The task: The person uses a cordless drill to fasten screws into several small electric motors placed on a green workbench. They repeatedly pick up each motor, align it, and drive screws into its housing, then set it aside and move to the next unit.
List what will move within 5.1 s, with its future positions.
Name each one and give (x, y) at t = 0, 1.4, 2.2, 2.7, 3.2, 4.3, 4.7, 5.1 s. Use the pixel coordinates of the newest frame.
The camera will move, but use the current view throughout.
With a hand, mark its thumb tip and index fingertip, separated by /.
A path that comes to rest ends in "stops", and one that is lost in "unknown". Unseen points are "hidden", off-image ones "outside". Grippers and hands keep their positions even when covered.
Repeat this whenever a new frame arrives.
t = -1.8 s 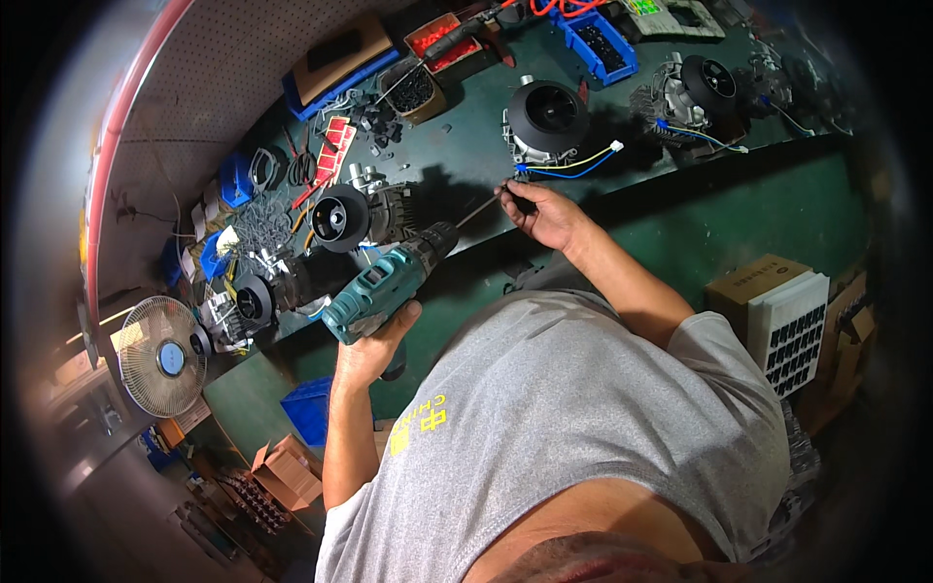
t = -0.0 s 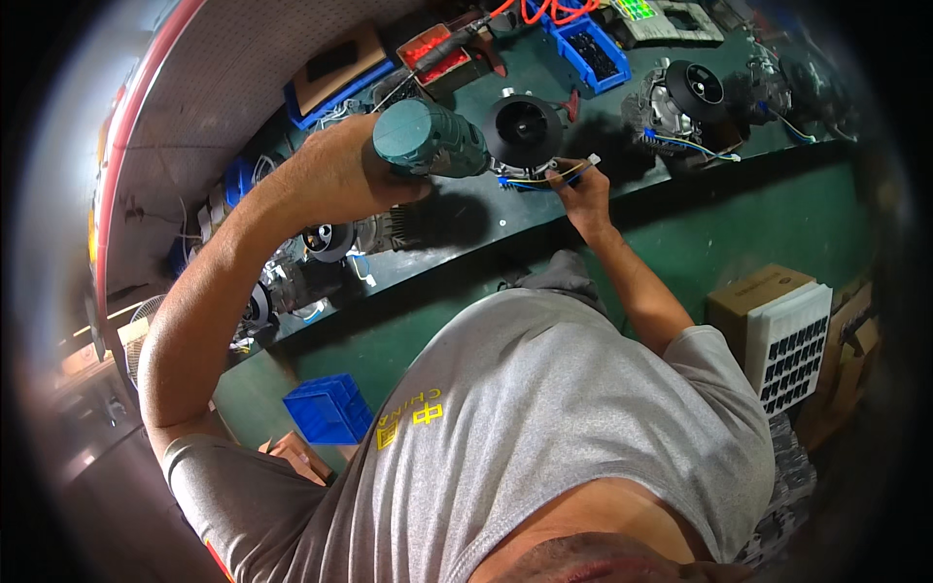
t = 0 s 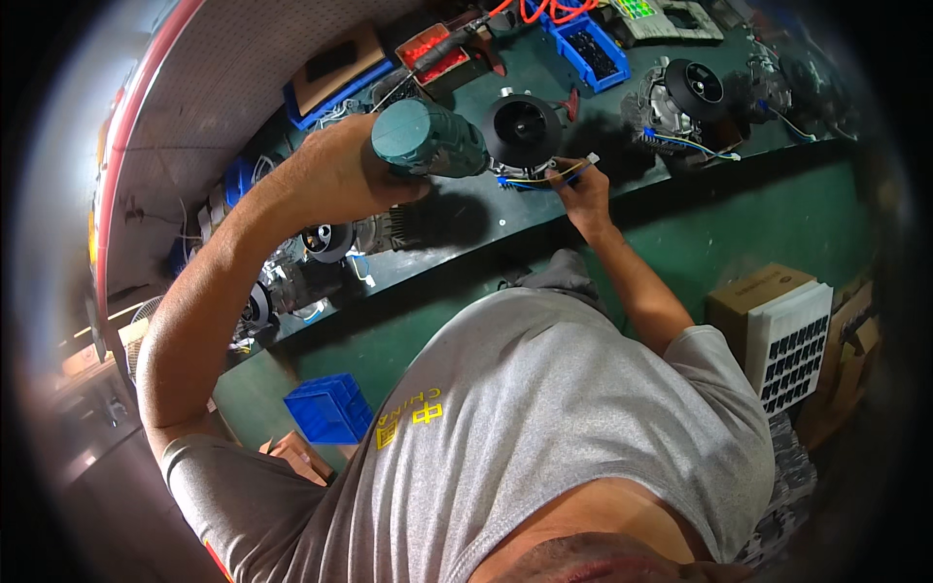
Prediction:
teal cordless drill: (429, 141) (398, 210) (440, 232) (441, 236) (448, 203) (538, 122) stops
electric motor with black fan and blue-yellow wires: (522, 137) (519, 136) (519, 136) (519, 136) (519, 136) (535, 160) stops
left hand: (418, 193)/(409, 142) (415, 255)/(415, 220) (467, 255)/(464, 228) (467, 261)/(460, 240) (463, 237)/(457, 211) (503, 165)/(509, 125) stops
right hand: (549, 172)/(555, 162) (578, 181)/(572, 179) (577, 168)/(567, 160) (571, 162)/(568, 160) (565, 166)/(557, 164) (548, 174)/(556, 168) stops

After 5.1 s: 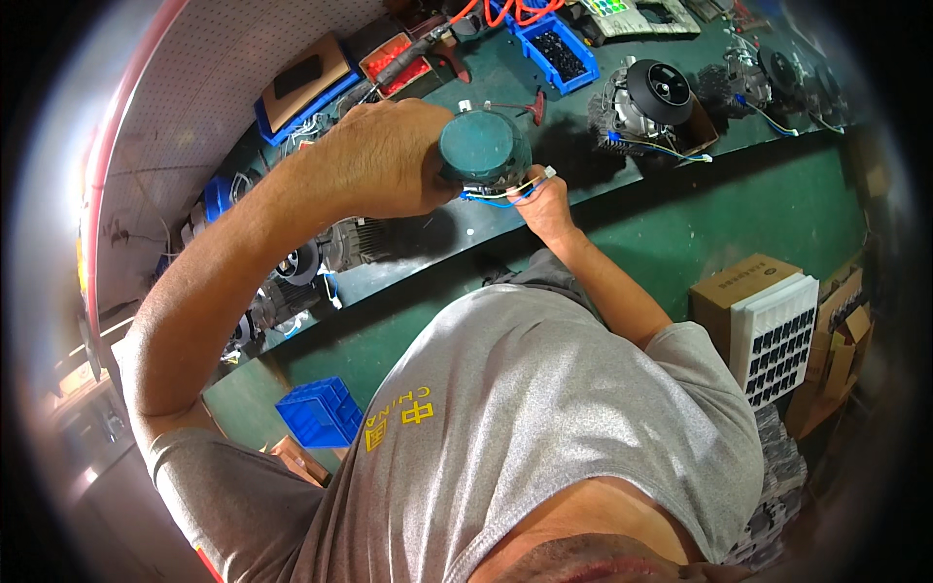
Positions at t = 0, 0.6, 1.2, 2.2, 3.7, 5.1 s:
teal cordless drill: (483, 149) (362, 157) (302, 300) (318, 327) (322, 206) (315, 98)
electric motor with black fan and blue-yellow wires: (493, 175) (484, 159) (485, 151) (485, 151) (495, 148) (488, 157)
left hand: (444, 192)/(447, 156) (384, 211)/(379, 173) (336, 323)/(321, 300) (346, 347)/(337, 328) (341, 238)/(332, 206) (322, 157)/(314, 122)
right hand: (507, 184)/(518, 181) (520, 178)/(526, 167) (500, 228)/(488, 217) (451, 206)/(446, 213) (523, 174)/(532, 157) (543, 177)/(541, 170)

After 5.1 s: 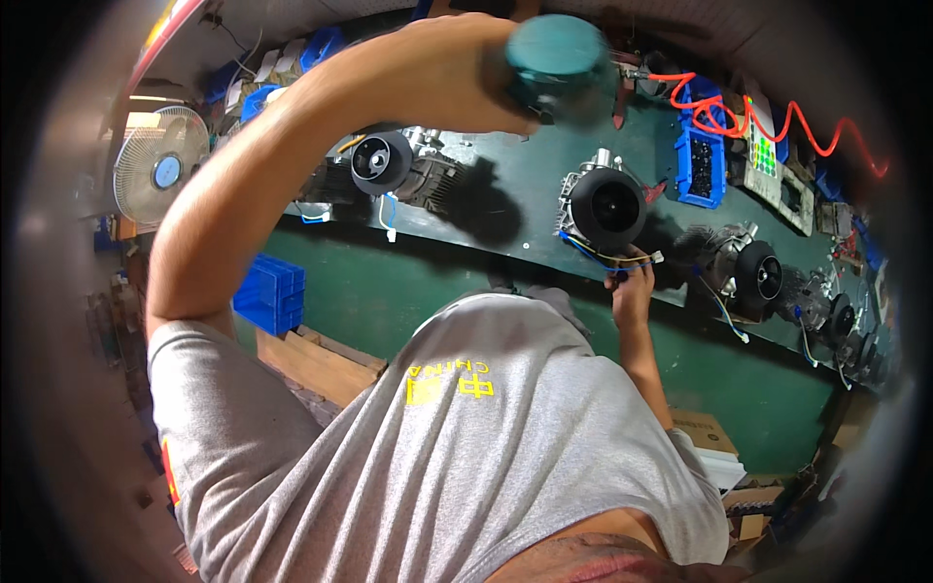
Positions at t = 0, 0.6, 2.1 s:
teal cordless drill: (558, 67) (322, 153) (295, 122)
left hand: (520, 121)/(534, 83) (336, 193)/(340, 168) (298, 156)/(309, 132)
right hand: (623, 254)/(624, 246) (530, 237)/(521, 229) (449, 153)/(455, 146)

